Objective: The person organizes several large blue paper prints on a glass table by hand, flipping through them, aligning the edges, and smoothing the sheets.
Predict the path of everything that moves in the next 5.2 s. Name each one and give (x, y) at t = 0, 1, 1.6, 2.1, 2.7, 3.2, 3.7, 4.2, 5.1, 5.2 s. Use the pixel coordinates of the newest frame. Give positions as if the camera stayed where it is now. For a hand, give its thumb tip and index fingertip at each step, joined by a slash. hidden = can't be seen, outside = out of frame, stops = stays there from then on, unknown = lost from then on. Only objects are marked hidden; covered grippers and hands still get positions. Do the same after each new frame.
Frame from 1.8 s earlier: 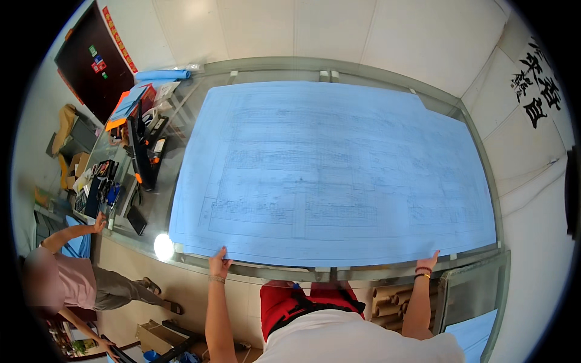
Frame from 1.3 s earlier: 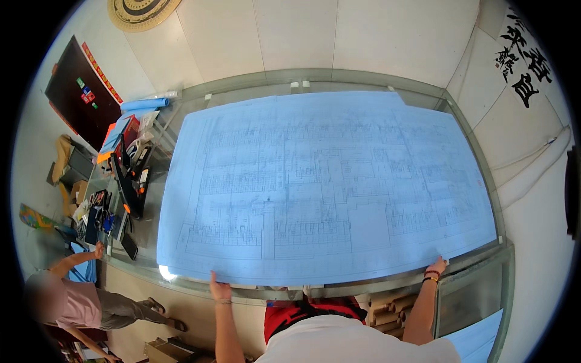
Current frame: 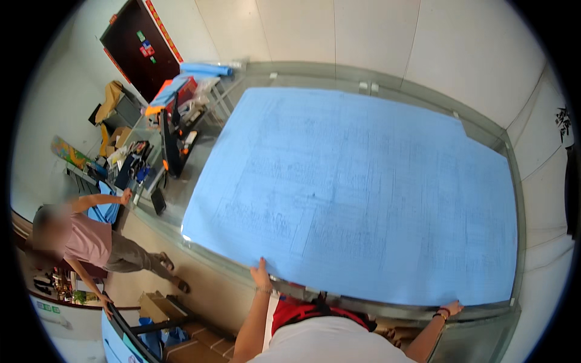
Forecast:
large blue floor-plan prints: (363, 198) (361, 199) (351, 187) (359, 190) (369, 198) (391, 162) (399, 143) (408, 147) (417, 143) (416, 143)
left hand: (262, 259)/(262, 262) (263, 258)/(262, 264) (266, 254)/(268, 260) (264, 256)/(264, 257) (273, 259)/(271, 259) (286, 208)/(282, 210) (284, 170)/(288, 171) (276, 170)/(280, 172) (274, 159)/(278, 161) (272, 159)/(275, 163)
right hand: (460, 302)/(462, 302) (461, 300)/(463, 301) (458, 283)/(461, 283) (460, 294)/(463, 295) (457, 303)/(463, 305) (464, 256)/(472, 262) (467, 227)/(466, 226) (455, 230)/(465, 233) (465, 217)/(464, 222) (462, 219)/(462, 223)

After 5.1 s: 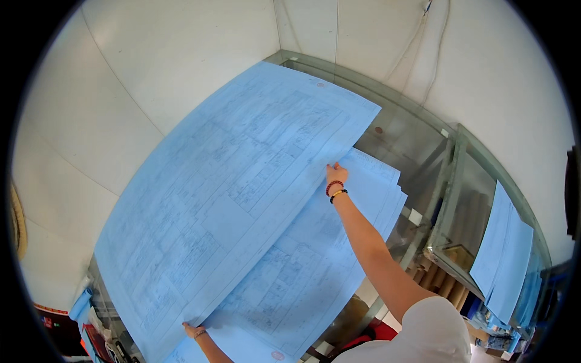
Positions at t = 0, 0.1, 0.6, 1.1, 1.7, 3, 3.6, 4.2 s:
large blue floor-plan prints: (222, 181) (222, 181) (225, 184) (228, 185) (225, 185) (213, 197) (214, 235) (242, 269)
left hand: (180, 321)/(184, 317) (180, 323)/(185, 320) (180, 326)/(184, 321) (179, 327)/(183, 323) (172, 317)/(176, 313) (194, 324)/(195, 322) (225, 346)/(222, 345) outside
right hand: (327, 163)/(333, 165) (327, 167)/(333, 167) (337, 160)/(335, 164) (336, 162)/(336, 165) (328, 168)/(339, 170) (346, 155)/(348, 150) (378, 172)/(387, 165) (414, 189)/(416, 190)

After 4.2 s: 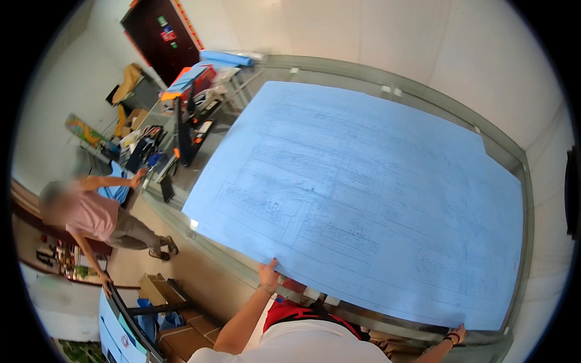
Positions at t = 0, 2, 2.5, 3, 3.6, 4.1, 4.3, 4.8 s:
large blue floor-plan prints: (372, 200) (370, 208) (393, 212) (408, 211) (408, 220) (412, 226) stops
left hand: (276, 259)/(272, 253) (266, 263)/(260, 259) (248, 241)/(250, 238) (242, 225)/(245, 223) (241, 225)/(245, 226) (242, 222)/(248, 222) (244, 221)/(248, 221) (247, 217)/(252, 218)

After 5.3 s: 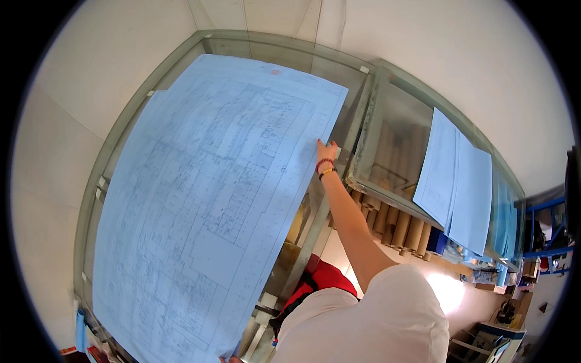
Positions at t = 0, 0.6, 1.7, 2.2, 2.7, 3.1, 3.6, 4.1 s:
large blue floor-plan prints: (204, 204) (205, 214) (144, 185) (147, 192) (147, 202) (181, 227) (195, 242) (187, 268)
left hand: (213, 356)/(214, 350) (221, 359)/(223, 355) (154, 307)/(155, 304) (155, 309)/(156, 304) (162, 309)/(164, 309) (220, 334)/(220, 330) outside outside
right hand: (318, 139)/(331, 141) (318, 146)/(330, 145) (242, 118)/(246, 116) (246, 119)/(250, 116) (250, 118)/(253, 119) (317, 128)/(317, 130) (335, 136)/(340, 138) (321, 189)/(319, 191)

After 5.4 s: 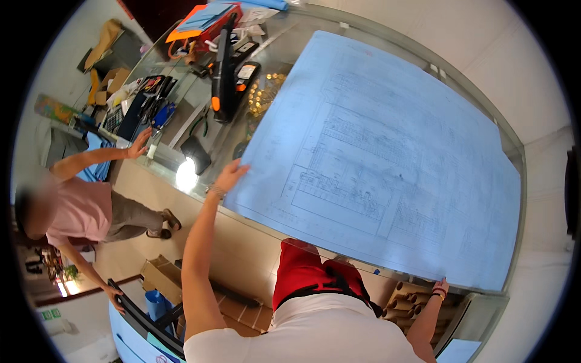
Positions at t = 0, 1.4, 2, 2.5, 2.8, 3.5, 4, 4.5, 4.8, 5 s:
large blue floor-plan prints: (399, 168) (413, 178) (486, 226) stops
smaller blue print with tables and red stamp: hidden outside outside outside outside outside outside (448, 360) stops
stack of smaller blue prints: (458, 351) (458, 351) (458, 351) (440, 359) outside outside outside (447, 361) hidden hidden
left hand: (247, 169)/(245, 167) (256, 169)/(251, 162) (349, 167)/(350, 153) (437, 345)/(446, 347) (428, 354)/(440, 354) (427, 349)/(439, 353) (438, 332)/(449, 334) (443, 321)/(452, 325) stops
right hand: (447, 277)/(443, 279) (442, 273)/(442, 273) (424, 359)/outside outside outside outside outside outside (425, 357)/(436, 357) (424, 358)/(434, 357)

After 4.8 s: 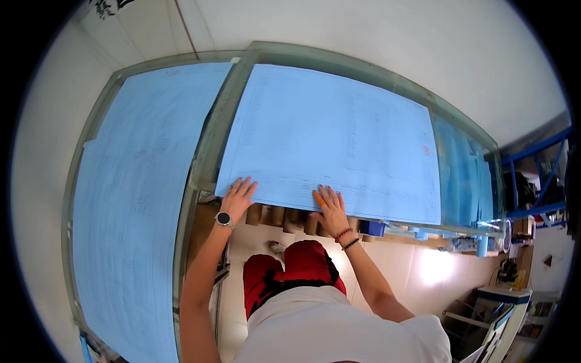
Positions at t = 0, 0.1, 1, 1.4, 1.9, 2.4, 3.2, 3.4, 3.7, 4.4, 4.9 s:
smaller blue print with tables and red stamp: (336, 141) (333, 143) (309, 145) (178, 206) (141, 299) (140, 298) (131, 317) (134, 322) (136, 323) stops
left hand: (251, 202)/(254, 184) (252, 201)/(255, 183) (224, 198)/(229, 185) (154, 294)/(150, 282) (172, 362)/(165, 356) outside/(164, 360) outside outside outside outside outside
right hand: (316, 213)/(317, 192) (319, 212)/(319, 193) (320, 212)/(306, 199) (232, 260)/(208, 263) (171, 312)/(164, 322) (168, 304)/(158, 312) (170, 307)/(160, 314) (172, 314)/(163, 321) (177, 315)/(168, 323) stops

